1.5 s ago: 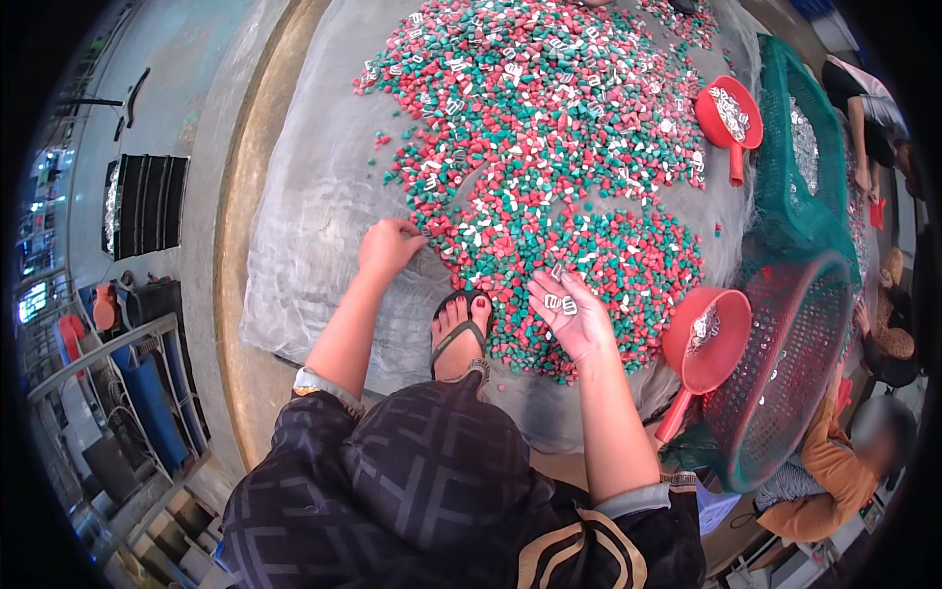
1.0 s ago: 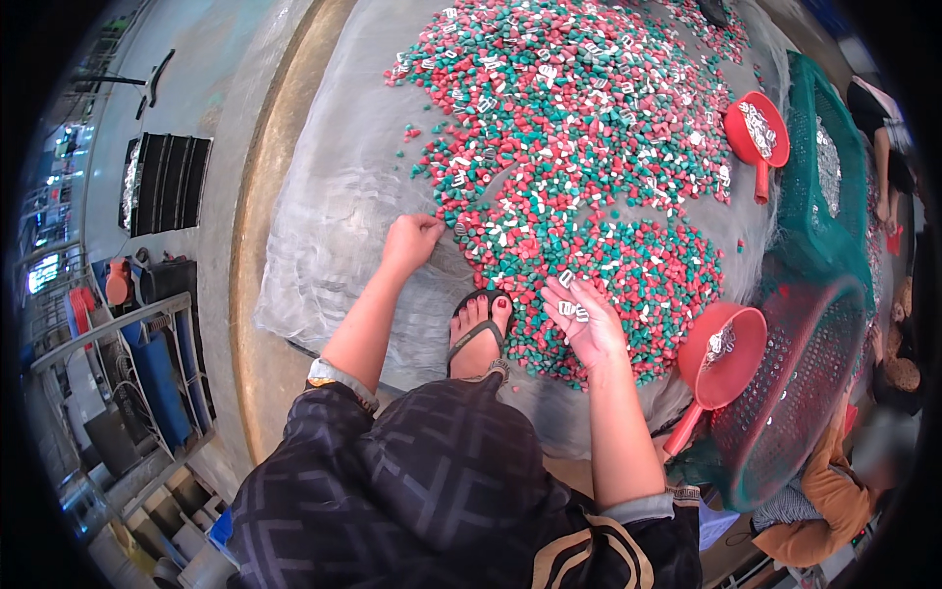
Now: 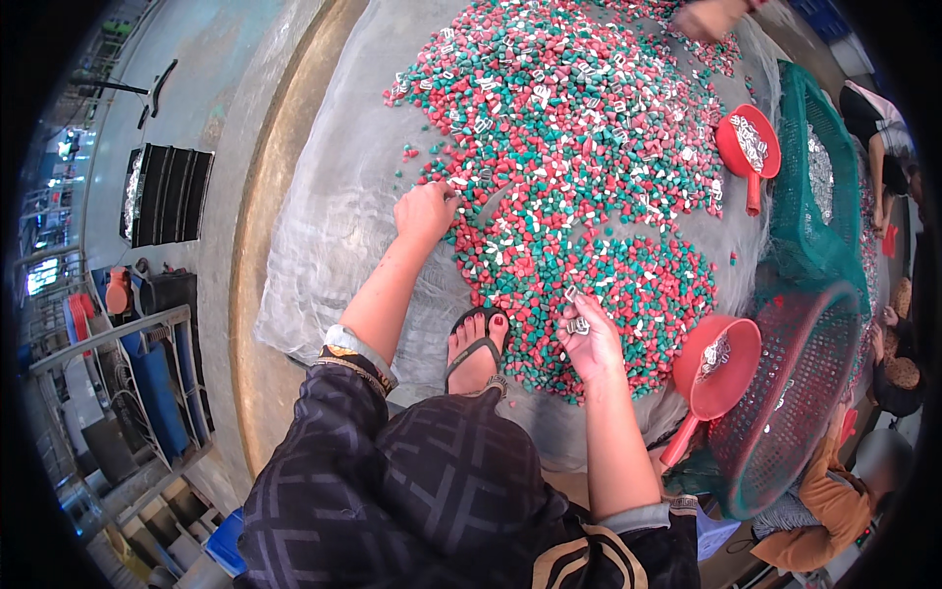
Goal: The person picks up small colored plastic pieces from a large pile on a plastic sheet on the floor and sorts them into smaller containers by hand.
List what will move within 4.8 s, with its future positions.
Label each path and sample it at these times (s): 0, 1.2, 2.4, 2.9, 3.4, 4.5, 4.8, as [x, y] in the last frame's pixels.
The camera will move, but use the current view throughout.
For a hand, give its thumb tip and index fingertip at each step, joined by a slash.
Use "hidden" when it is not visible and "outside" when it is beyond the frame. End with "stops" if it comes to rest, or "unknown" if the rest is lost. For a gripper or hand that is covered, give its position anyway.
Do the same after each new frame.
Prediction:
handful of silver metal buckles: [577, 322] [578, 309] [635, 316] [655, 323] [696, 331] hidden hidden
left hand: [458, 203]/[448, 194] [540, 230]/[541, 224] [754, 277]/[744, 251] [670, 281]/[665, 279] [781, 169]/[764, 174] [546, 294]/[546, 286] [541, 309]/[553, 283]
right hand: [581, 298]/[576, 298] [593, 282]/[581, 277] [656, 294]/[646, 285] [659, 288]/[659, 283] [726, 306]/[700, 296] [800, 344]/[809, 345] [574, 319]/[580, 293]

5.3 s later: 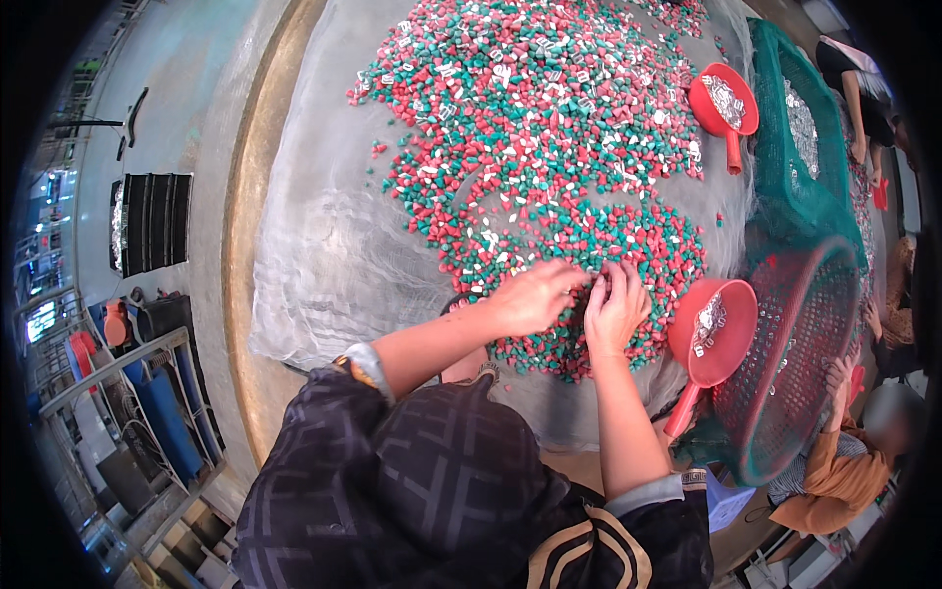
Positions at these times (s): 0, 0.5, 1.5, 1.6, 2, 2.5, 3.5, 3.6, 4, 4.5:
pile of red, green and white pellets: [542, 174] [534, 163] [545, 171] [548, 167] [553, 159] [555, 171] [537, 169] stops
left hand: [560, 295]/[578, 273] [538, 279]/[541, 269] [521, 247]/[522, 218] [544, 272]/[551, 243] [654, 173]/[666, 166] [506, 229]/[518, 207] [522, 180]/[517, 173] [521, 178]/[517, 172] [472, 171]/[467, 167] [461, 175]/[458, 172]
right hand: [600, 283]/[611, 267] [555, 274]/[565, 252] [589, 320]/[596, 304] [604, 282]/[612, 263] [588, 258]/[609, 216] [616, 260]/[634, 231] [568, 235]/[560, 256] [568, 234]/[560, 256] [533, 223]/[536, 210] [533, 214]/[534, 215]

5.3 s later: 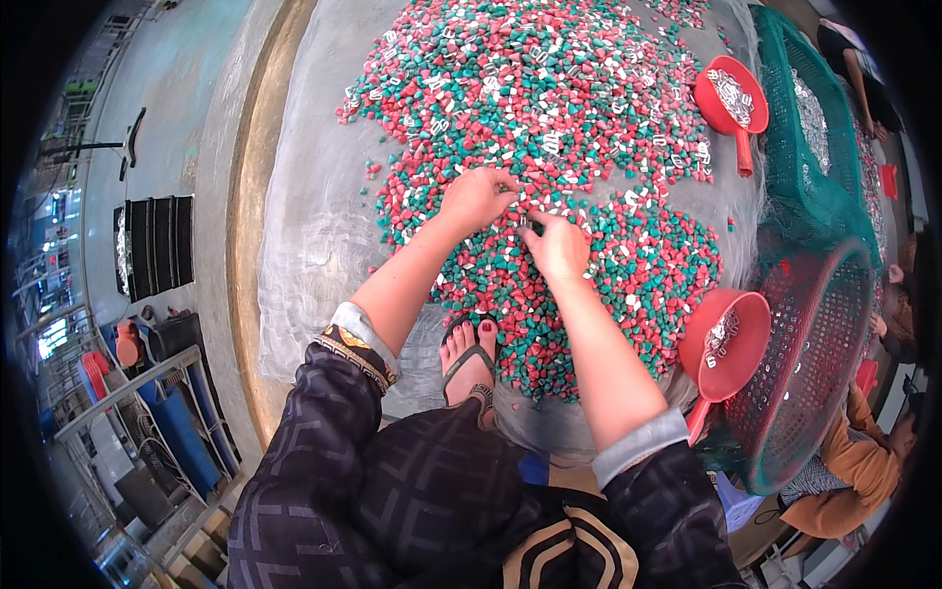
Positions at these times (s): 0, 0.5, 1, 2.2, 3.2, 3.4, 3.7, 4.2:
few silver metal buckles: hidden [565, 215] [582, 225] [586, 269] [600, 271] [605, 274] [610, 276] hidden
few silver metal buckles: hidden hidden [558, 172] hidden [547, 188] [560, 190] [576, 198] [595, 226]
left hand: [512, 198]/[510, 188] [546, 164]/[544, 154] [539, 179]/[539, 171] [522, 220]/[522, 210] [559, 173]/[560, 179] [557, 168]/[563, 177] [572, 184]/[577, 186] [591, 219]/[602, 215]
right hand: [524, 234]/[534, 222] [558, 218]/[558, 217] [584, 223]/[582, 222] [592, 232]/[583, 231] [601, 238]/[597, 238] [608, 240]/[602, 240] [615, 244]/[609, 241] [666, 257]/[660, 257]

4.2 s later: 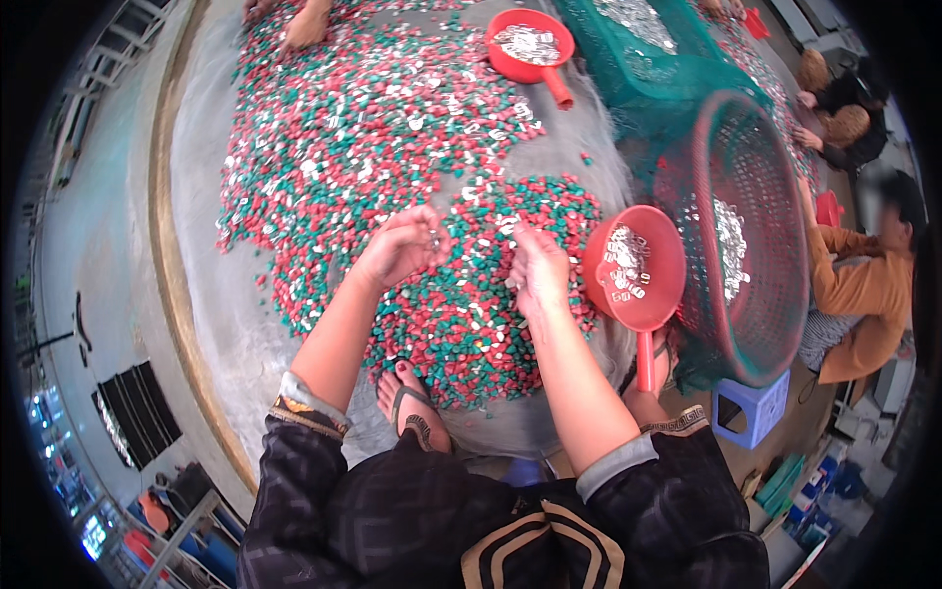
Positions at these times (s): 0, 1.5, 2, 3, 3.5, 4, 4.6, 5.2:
few silver metal buckles: [433, 240] [462, 252] hidden hidden hidden hidden hidden hidden
left hand: [426, 236]/[434, 228] [448, 241]/[462, 239] [459, 297]/[477, 276] [306, 316]/[299, 311] [322, 329]/[318, 328] [332, 313]/[325, 308] [359, 320]/[365, 321] [369, 339]/[363, 325]
right hand: [522, 227]/[519, 230] [500, 217]/[464, 231] [566, 225]/[564, 237] [429, 352]/[429, 342] [425, 345]/[425, 339] [417, 316]/[420, 332] [431, 305]/[429, 312] [633, 220]/[622, 230]

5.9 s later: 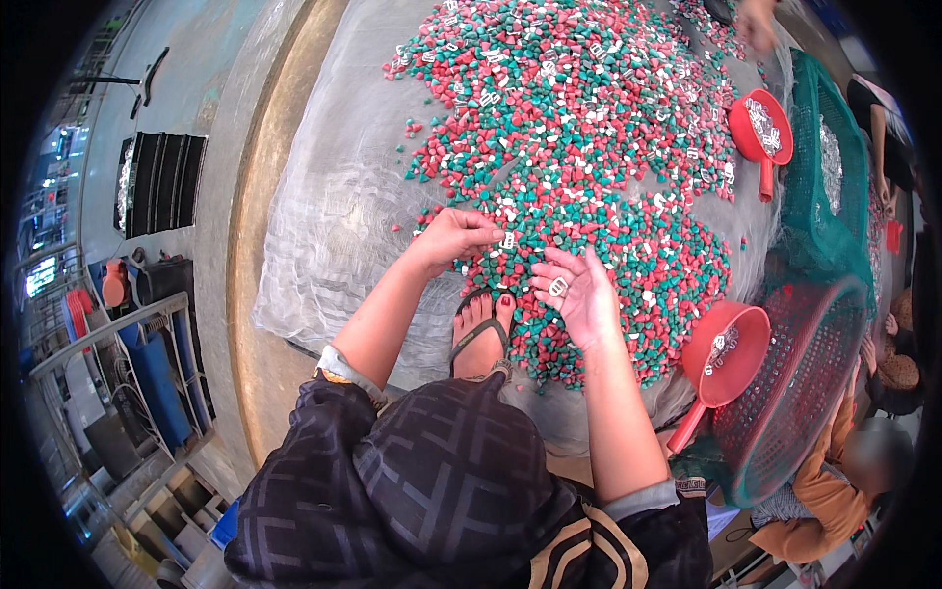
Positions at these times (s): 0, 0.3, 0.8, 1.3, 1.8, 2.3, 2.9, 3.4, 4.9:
oval silver metal buckle: [558, 287] [557, 295] [561, 293] [578, 289] [595, 285] hidden hidden [753, 267] hidden
rectangular silver metal buckle: [508, 240] [518, 246] [535, 257] [560, 261] hidden hidden hidden hidden hidden
left hand: [499, 234]/[497, 236] [508, 242]/[498, 235] [533, 251]/[530, 250] [503, 191]/[541, 214] [530, 247]/[546, 225] [742, 348]/[776, 325] [587, 240]/[595, 231] [563, 249]/[572, 242] [479, 233]/[479, 222]
right hand: [590, 246]/[550, 251] [576, 256]/[547, 263] [554, 264]/[545, 261] [566, 264]/[560, 265] [607, 259]/[597, 254] [634, 273]/[624, 269] [761, 209]/[753, 216] [794, 264]/[765, 238] [591, 277]/[599, 257]

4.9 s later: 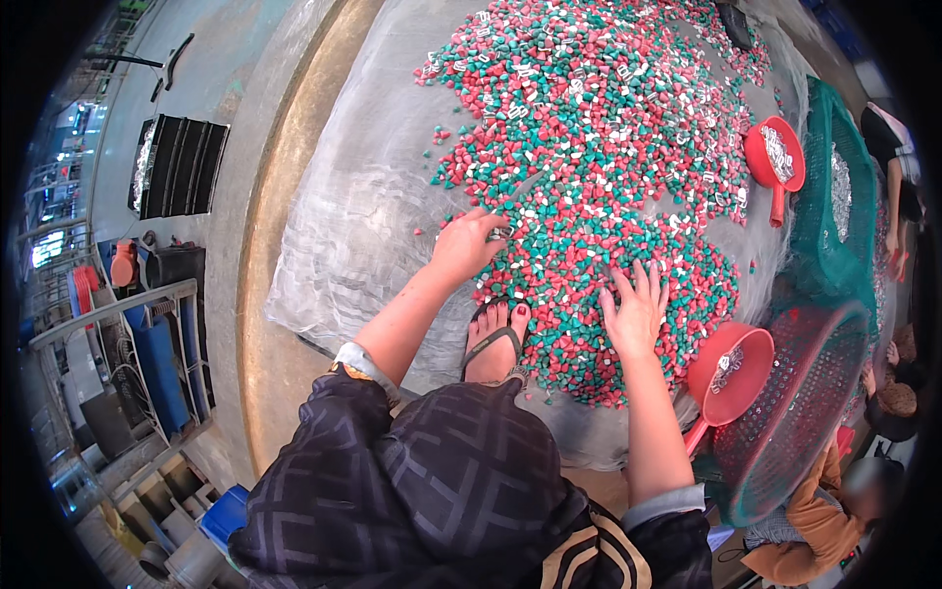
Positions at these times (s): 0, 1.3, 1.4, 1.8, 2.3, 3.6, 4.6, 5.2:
small square silver buckle: hidden [569, 278] [590, 271] hidden hidden hidden hidden hidden
small square silver buckle: hidden [543, 283] [540, 282] [562, 280] [586, 286] hidden hidden hidden
pile of red, green and white pellets: [593, 194] [616, 194] [616, 194] [616, 194] [616, 194] [599, 189] [602, 187] [613, 186]
left hand: [500, 243]/[500, 232] [545, 273]/[551, 273] [539, 275]/[546, 272] [561, 279]/[570, 271] [577, 281]/[592, 268] [573, 275]/[589, 250] [588, 274]/[587, 267] [605, 317]/[607, 309]
right hand: [606, 292]/[614, 273] [575, 281]/[567, 279] [598, 276]/[591, 274] [750, 359]/[743, 345] [591, 281]/[591, 282] [611, 293]/[619, 277] [686, 292]/[703, 277] [649, 325]/[658, 323]

